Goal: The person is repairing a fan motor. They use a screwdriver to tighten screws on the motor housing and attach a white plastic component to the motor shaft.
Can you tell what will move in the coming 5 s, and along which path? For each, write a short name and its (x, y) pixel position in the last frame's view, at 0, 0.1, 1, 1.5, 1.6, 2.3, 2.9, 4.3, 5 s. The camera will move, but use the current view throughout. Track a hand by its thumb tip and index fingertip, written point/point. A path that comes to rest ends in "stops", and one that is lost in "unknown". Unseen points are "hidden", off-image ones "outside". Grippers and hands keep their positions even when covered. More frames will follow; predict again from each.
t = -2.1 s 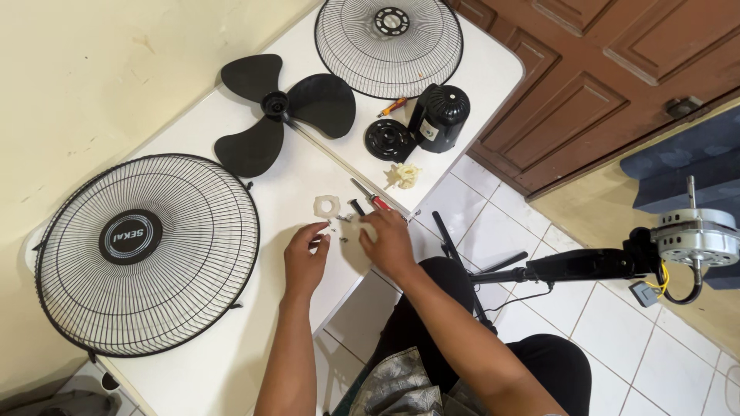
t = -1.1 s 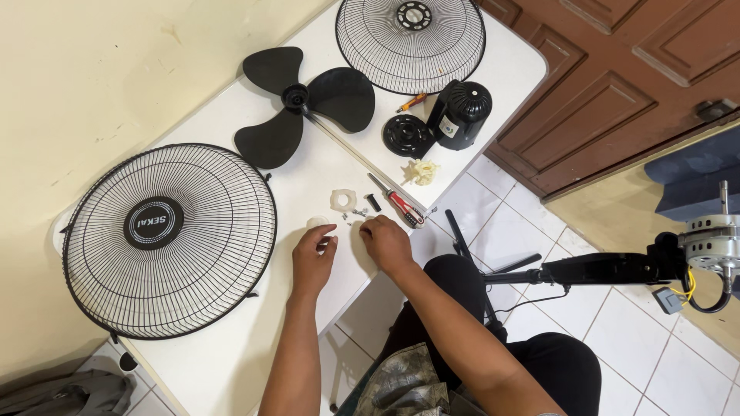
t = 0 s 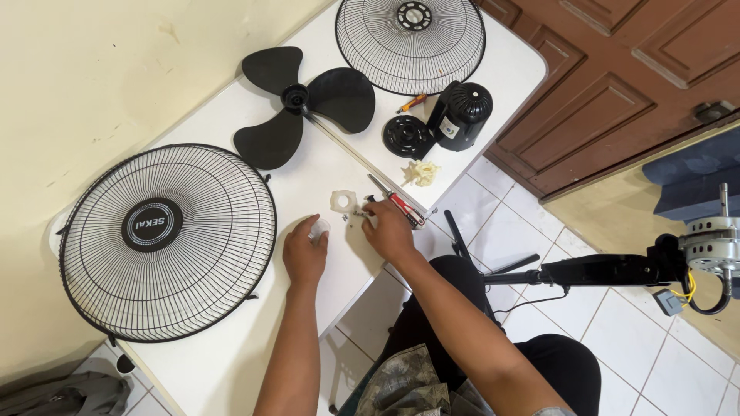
red-handled screwdriver: (397, 201) (397, 201) (397, 201) (397, 201) (397, 201) (397, 201) (396, 198) (502, 244) (602, 296)
translucent plastic ring plate: (342, 201) (344, 201) (373, 228) (382, 232) (382, 230) (382, 237) stops
long silver screw: (353, 214) (353, 214) (353, 214) hidden hidden hidden (365, 207) (506, 233) (611, 288)
left hand: (327, 235)/(317, 216) (328, 236)/(319, 218) (329, 234)/(320, 215) (355, 227)/(357, 217) (354, 227)/(359, 216) (357, 224)/(359, 215) (354, 213)/(356, 213) (478, 228)/(479, 222) (571, 271)/(563, 270)
right hand: (364, 221)/(366, 208) (357, 220)/(358, 207) (367, 241)/(384, 217) (377, 245)/(394, 223) (379, 244)/(394, 220) (386, 236)/(392, 218) (392, 210)/(395, 195) (489, 229)/(481, 237) (580, 278)/(572, 286)

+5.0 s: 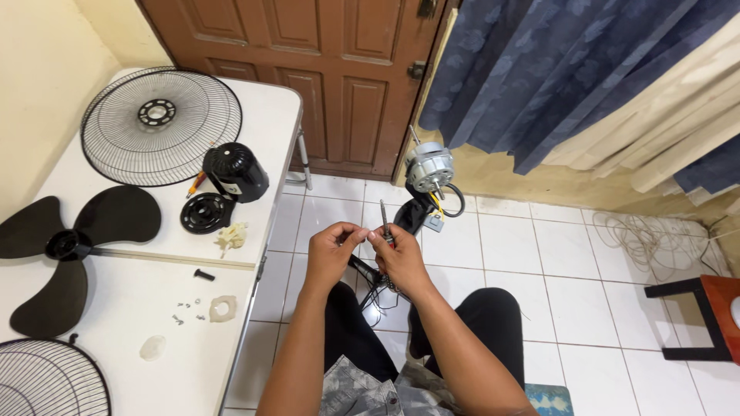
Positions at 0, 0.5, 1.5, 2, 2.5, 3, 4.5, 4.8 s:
red-handled screwdriver: (388, 237) (425, 239) (469, 196) (458, 183) (458, 192) (448, 223) (431, 209) (431, 208)
silver fan motor: (430, 166) (430, 166) (430, 166) (416, 166) (412, 161) stops
left hand: (365, 232)/(363, 234) (400, 236)/(400, 233) (404, 203)/(390, 175) (384, 174)/(385, 156) (374, 192)/(366, 175) (383, 197)/(374, 175) (400, 195)/(393, 181) (401, 198)/(391, 187)
right hand: (371, 234)/(373, 242) (407, 233)/(406, 243) (448, 191)/(447, 176) (436, 184)/(431, 164) (437, 186)/(435, 173) (430, 212)/(427, 202) (408, 203)/(410, 198) (411, 201)/(410, 200)

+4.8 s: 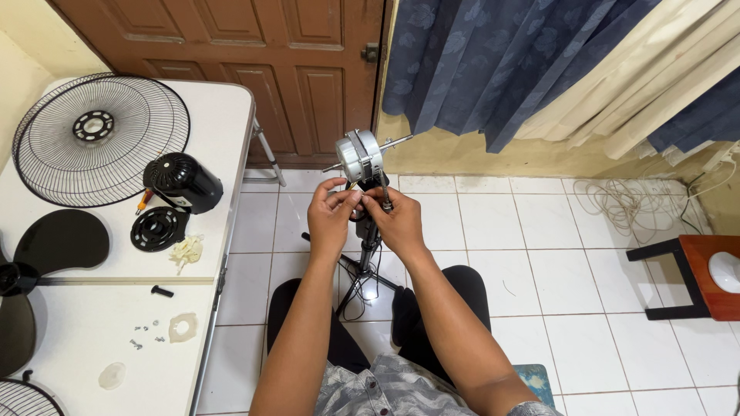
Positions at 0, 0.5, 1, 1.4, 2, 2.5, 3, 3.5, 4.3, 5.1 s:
left hand: (356, 194)/(346, 183) (356, 199)/(354, 181) (362, 193)/(360, 194) (361, 197)/(362, 189) (361, 193)/(362, 189) (357, 191)/(359, 195) (345, 195)/(354, 189) (356, 196)/(359, 193) (354, 195)/(360, 201) (364, 202)/(373, 207)
right hand: (365, 197)/(365, 196) (369, 200)/(368, 199) (368, 200)/(368, 200) (369, 200)/(368, 199) (366, 201)/(367, 200) (367, 201)/(368, 200) (371, 195)/(372, 193) (363, 197)/(360, 193) (363, 195)/(360, 181) (369, 204)/(371, 203)

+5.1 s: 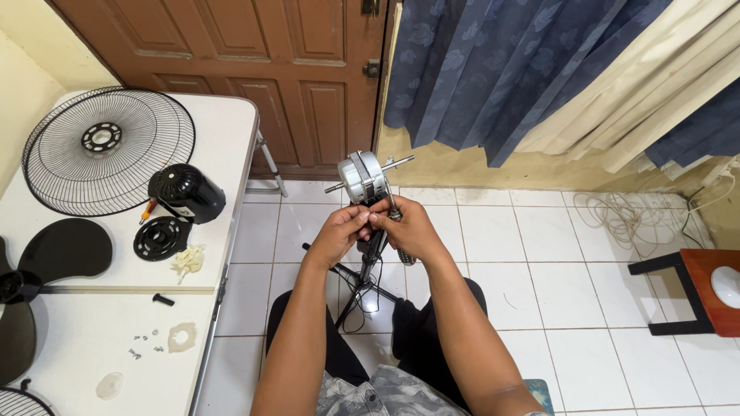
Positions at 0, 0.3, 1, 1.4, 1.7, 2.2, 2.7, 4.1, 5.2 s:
red-handled screwdriver: (395, 216) (401, 213) (398, 200) (398, 198) (395, 196) (397, 195) (395, 196) (393, 203) (356, 207)
long silver screw: (369, 210) (372, 209) (347, 200) (349, 198) (351, 195) (354, 197) (359, 196) (351, 198) hidden
left hand: (366, 213)/(374, 219) (370, 214)/(373, 212) (346, 202)/(350, 203) (348, 199)/(352, 199) (350, 197)/(353, 198) (354, 198)/(357, 196) (358, 197)/(360, 200) (355, 201)/(354, 197) (331, 191)/(352, 197)
right hand: (371, 216)/(373, 214) (377, 208)/(380, 210) (371, 196)/(379, 175) (368, 192)/(377, 174) (373, 190)/(379, 171) (375, 188)/(380, 171) (371, 192)/(378, 176) (368, 198)/(378, 183) (343, 214)/(345, 197)

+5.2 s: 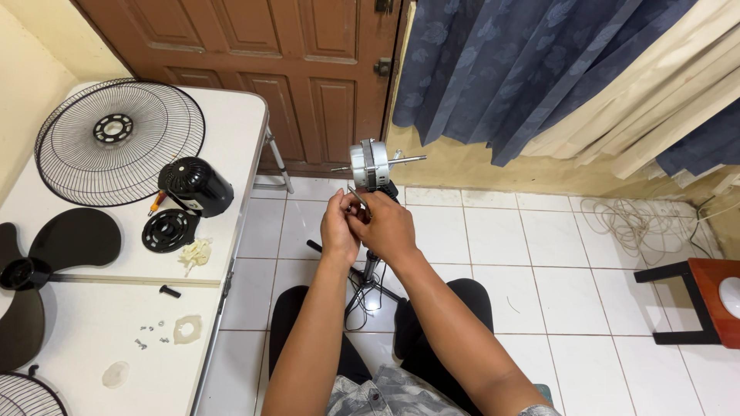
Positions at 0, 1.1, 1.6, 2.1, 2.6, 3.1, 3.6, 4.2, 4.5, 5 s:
red-handled screwdriver: (364, 209) (361, 215) (400, 214) (410, 205) (409, 206) (409, 205) (409, 207) stops
left hand: (339, 192)/(360, 198) (331, 192)/(365, 191) (341, 192)/(364, 192) (364, 205)/(366, 193) (366, 206)/(365, 193) (367, 207)/(365, 193) (367, 208)/(365, 194) stops
right hand: (350, 216)/(353, 199) (352, 212)/(355, 207) (379, 200)/(382, 197) (386, 191)/(391, 191) (384, 190)/(398, 191) (387, 188)/(394, 188) (386, 189)/(388, 190) (388, 195)/(385, 195) stops

